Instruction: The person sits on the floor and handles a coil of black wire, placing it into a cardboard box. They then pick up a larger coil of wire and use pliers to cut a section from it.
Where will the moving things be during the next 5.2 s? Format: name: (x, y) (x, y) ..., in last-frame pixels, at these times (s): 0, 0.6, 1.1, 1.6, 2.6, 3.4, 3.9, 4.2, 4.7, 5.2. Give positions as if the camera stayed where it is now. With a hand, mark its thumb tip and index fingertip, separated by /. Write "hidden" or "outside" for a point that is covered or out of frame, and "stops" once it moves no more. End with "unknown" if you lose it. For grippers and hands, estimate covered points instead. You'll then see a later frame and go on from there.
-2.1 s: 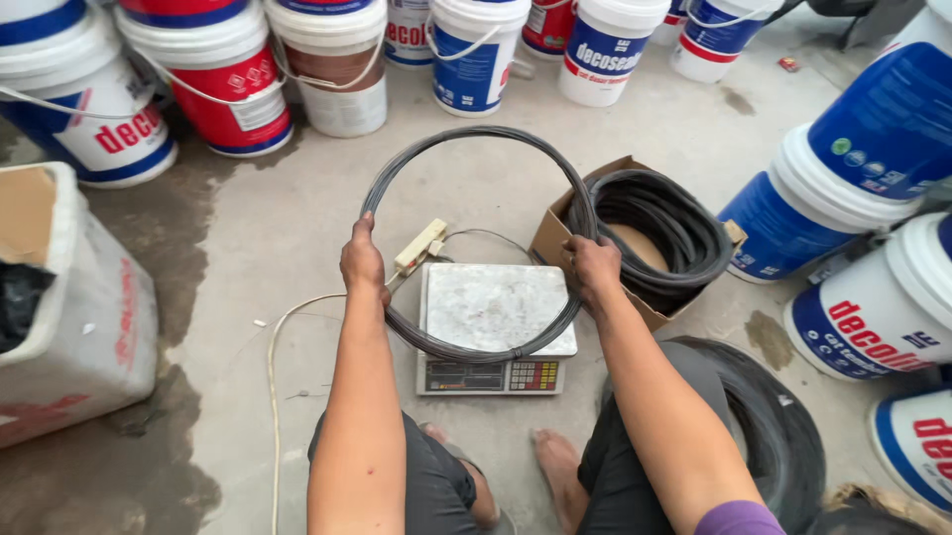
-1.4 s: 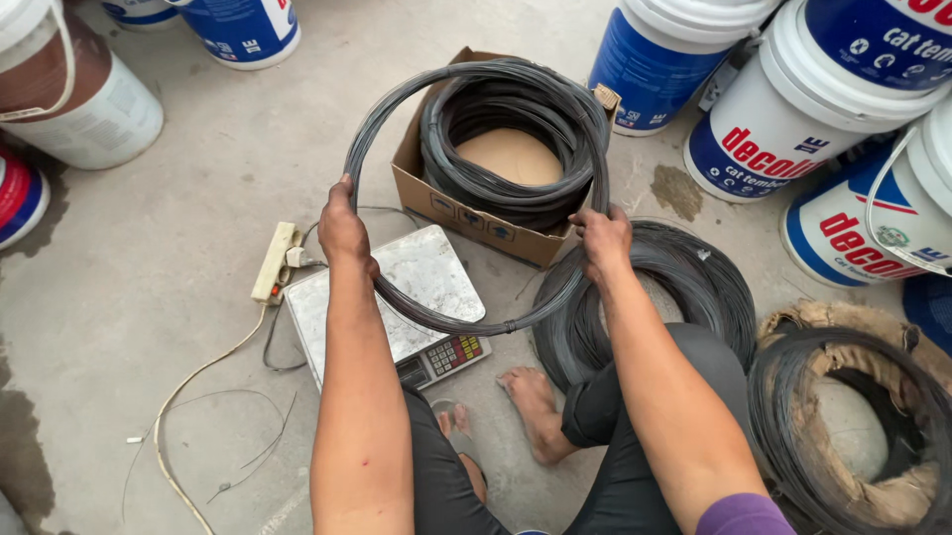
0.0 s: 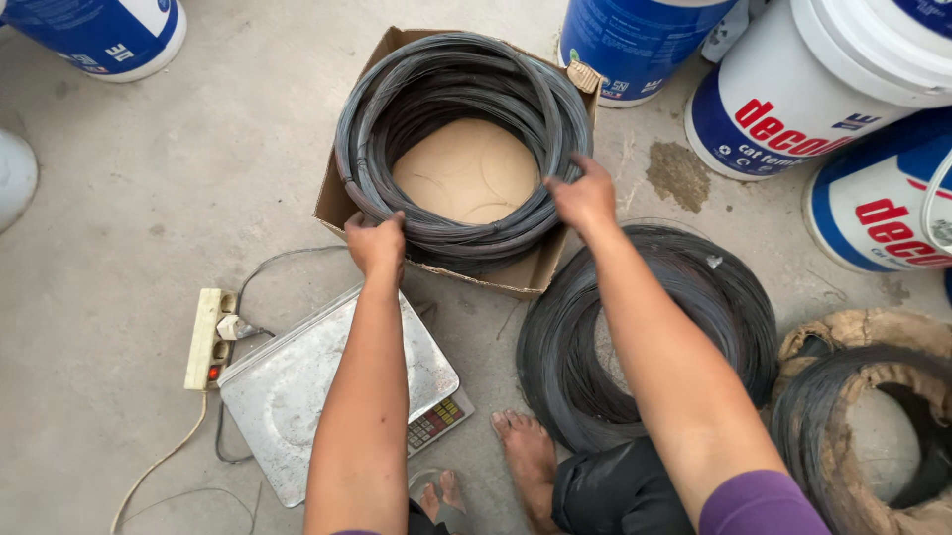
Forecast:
small tied coil of black wire: (463, 143) (463, 139) (481, 143) (478, 136) (466, 144) (467, 143) (474, 135) (471, 138) (475, 144) (476, 200)
left hand: (401, 213)/(361, 214) (390, 175)/(382, 191) (460, 223)/(440, 235) (443, 207)/(424, 214) (438, 217)/(434, 239) (424, 227)/(404, 229) (438, 224)/(429, 240) (440, 230)/(433, 246) (503, 243)/(476, 246) (694, 399)/(642, 372)
right hand: (547, 182)/(574, 159) (531, 195)/(538, 194) (577, 195)/(583, 191) (581, 186)/(585, 187) (579, 174)/(581, 167) (568, 177)/(577, 149) (555, 164)/(602, 129) (561, 158)/(597, 127) (554, 186)/(572, 169) (697, 402)/(704, 371)

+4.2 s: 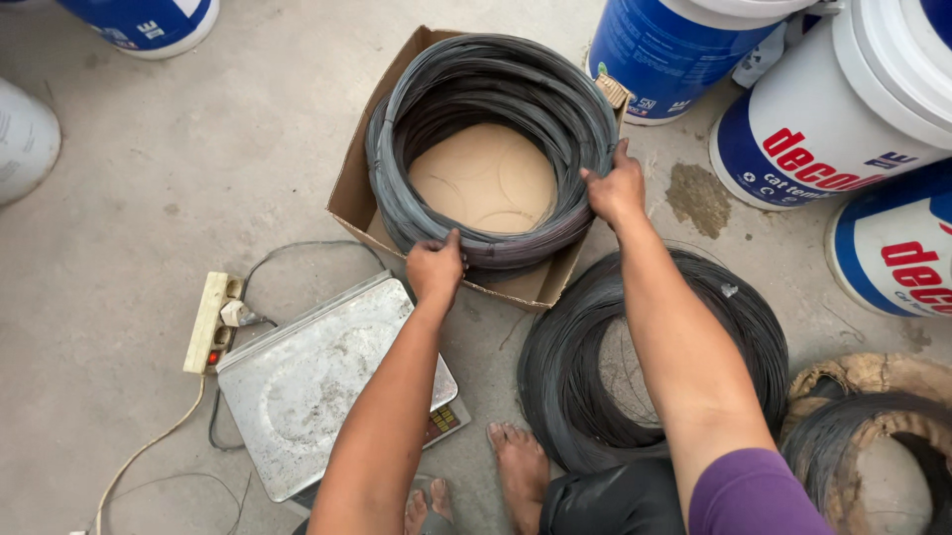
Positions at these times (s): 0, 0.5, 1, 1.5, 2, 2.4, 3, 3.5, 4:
small tied coil of black wire: (494, 143) (498, 149) (497, 203) stops
red-handled pliers: hidden hidden (683, 482) (683, 482) (683, 482) (683, 482) (683, 482) (683, 482) (699, 466)
left hand: (455, 234)/(446, 250) (518, 253)/(491, 253) (705, 433)/(652, 399) (668, 454)/(644, 428) (640, 438)/(616, 416) (643, 446)/(629, 427) (622, 487)/(617, 452) (569, 438)/(534, 443) (642, 465)/(612, 444)
right hand: (584, 171)/(624, 142) (576, 199)/(595, 183) (708, 437)/(717, 404) (734, 453)/(736, 432) (751, 415)/(750, 401) (735, 414)/(742, 408) (646, 469)/(635, 459) (597, 489)/(595, 445) (676, 472)/(714, 484)

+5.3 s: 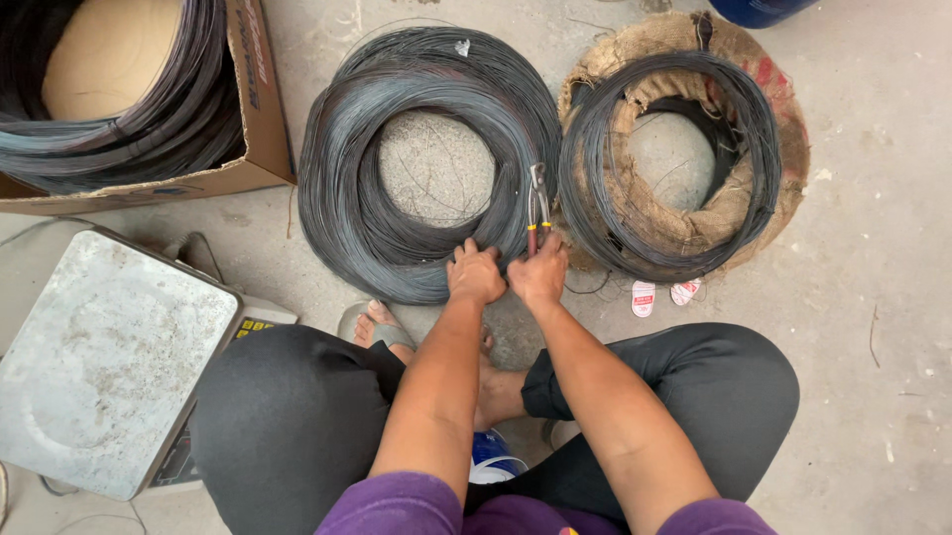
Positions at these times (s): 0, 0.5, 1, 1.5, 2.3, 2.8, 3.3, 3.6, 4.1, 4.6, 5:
red-handled pliers: (538, 217) (537, 254) (513, 206) (556, 119) (600, 137) (597, 138) (599, 153) stops
left hand: (498, 277)/(497, 256) (479, 265)/(470, 246) (472, 264)/(463, 245) (466, 241)/(463, 237) (531, 222)/(501, 190) (566, 206)/(552, 171) (468, 247)/(451, 234) (408, 281)/(392, 269) (383, 280)/(362, 283) (373, 243)/(368, 271) (375, 252)/(376, 268)
right hand: (526, 258)/(541, 244) (514, 261)/(528, 265) (497, 244)/(514, 224) (536, 170)/(550, 151) (582, 177)/(604, 165) (569, 174)/(596, 156) (471, 218)/(478, 211) (429, 276)/(425, 263) (429, 306)/(407, 262) (429, 286)/(425, 263) (425, 262)/(414, 251)

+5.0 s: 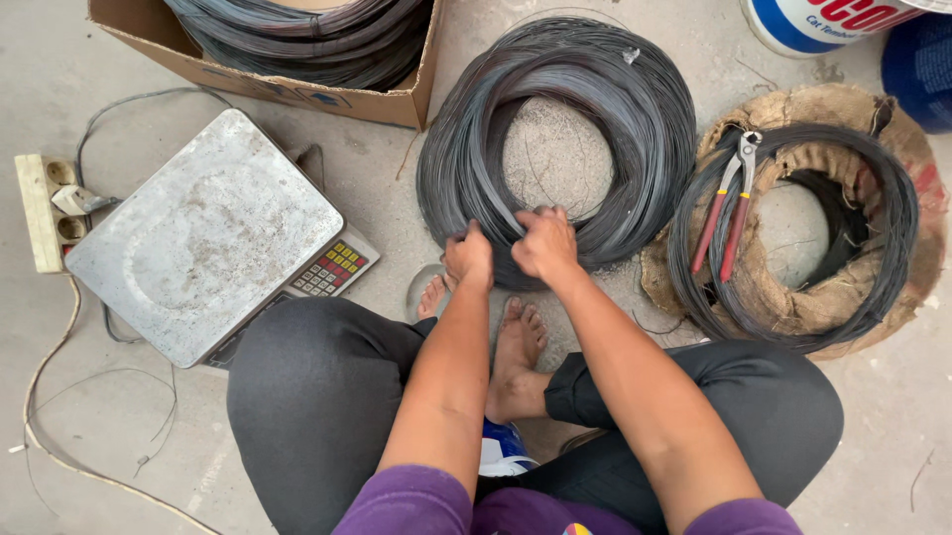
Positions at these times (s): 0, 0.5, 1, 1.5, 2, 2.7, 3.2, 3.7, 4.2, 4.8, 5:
left hand: (475, 220)/(466, 235) (469, 208)/(473, 217) (446, 201)/(454, 219) (475, 214)/(466, 219) (465, 216)/(439, 220) (447, 216)/(424, 228) (431, 210)/(436, 227) (469, 190)/(483, 205) (486, 195)/(492, 193) (518, 189)/(520, 193) (503, 193)/(506, 201)
right hand: (526, 245)/(517, 231) (514, 262)/(513, 236) (505, 230)/(515, 236) (499, 256)/(508, 250) (493, 253)/(496, 252) (483, 255)/(492, 248) (488, 244)/(488, 243) (519, 246)/(517, 234) (538, 237)/(540, 220) (530, 267)/(543, 274) (524, 264)/(533, 263)

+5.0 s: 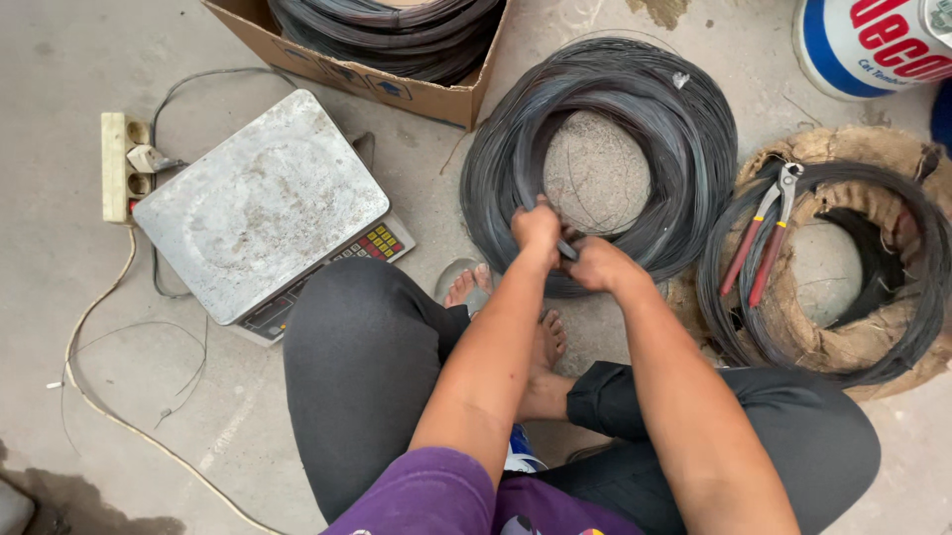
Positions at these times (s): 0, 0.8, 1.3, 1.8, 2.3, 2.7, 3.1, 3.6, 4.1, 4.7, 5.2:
loose loop bundle of black wire: (602, 178) (616, 176) (634, 164) (637, 161) (642, 145) (680, 124) (699, 157) (819, 154) (865, 159) (833, 152) (798, 159)
left hand: (543, 195)/(544, 205) (519, 183)/(513, 187) (522, 160)/(532, 159) (514, 185)/(506, 192) (548, 124)/(553, 139) (645, 108)/(631, 148) (573, 150)/(563, 166) (564, 165)/(530, 167) (562, 196)/(542, 185) (753, 293)/(736, 281) (787, 269)/(760, 275)
right hand: (556, 265)/(564, 267) (565, 229)/(564, 228) (586, 207)/(579, 211) (580, 205)/(577, 213) (587, 217)/(608, 211) (582, 222)/(599, 232) (690, 153)/(686, 171) (888, 100)/(881, 162) outside outside/(951, 137) (826, 177)/(783, 164)

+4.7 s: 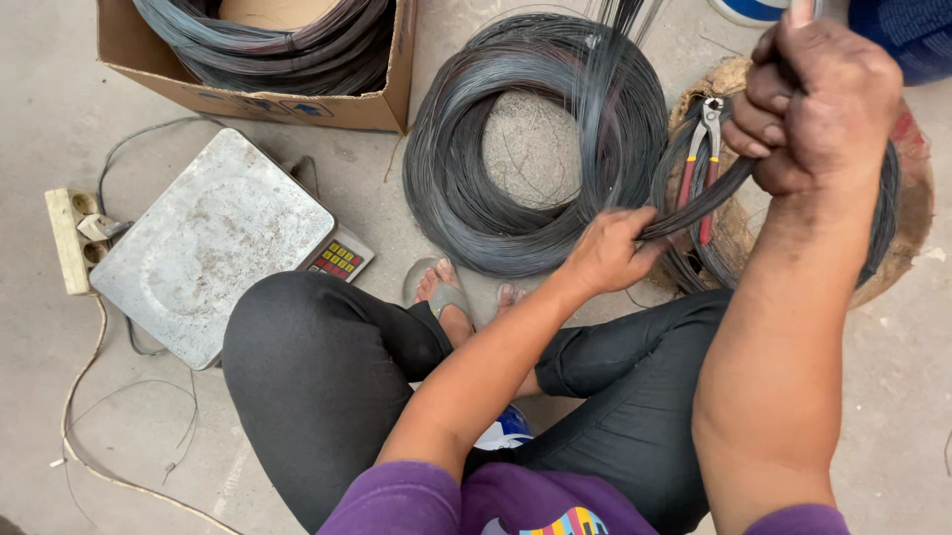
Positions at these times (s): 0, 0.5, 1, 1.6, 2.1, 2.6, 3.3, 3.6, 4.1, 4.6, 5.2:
loose loop bundle of black wire: (692, 92) (663, 105) (689, 101) (580, 89) (604, 94) (713, 91) (711, 85) (765, 71) (794, 72) (722, 92) (591, 100)
left hand: (669, 240)/(653, 232) (677, 211)/(666, 222) (671, 213)/(662, 234) (609, 37)/(616, 89) (550, 99)/(537, 101) (512, 183)/(458, 174) (526, 113)/(531, 140) (548, 93)/(561, 108) (566, 87)/(569, 76) (557, 75)/(551, 60) (641, 5)/outside
right hand: outside/(769, 57) (684, 117)/(652, 113) (747, 10)/(754, 61) (592, 215)/(582, 227) (677, 70)/(683, 115) (764, 53)/(759, 107) (790, 41)/(788, 97) (856, 29)/(840, 89) (893, 31)/(873, 88) (814, 61)/(835, 116) (697, 72)/(643, 134)

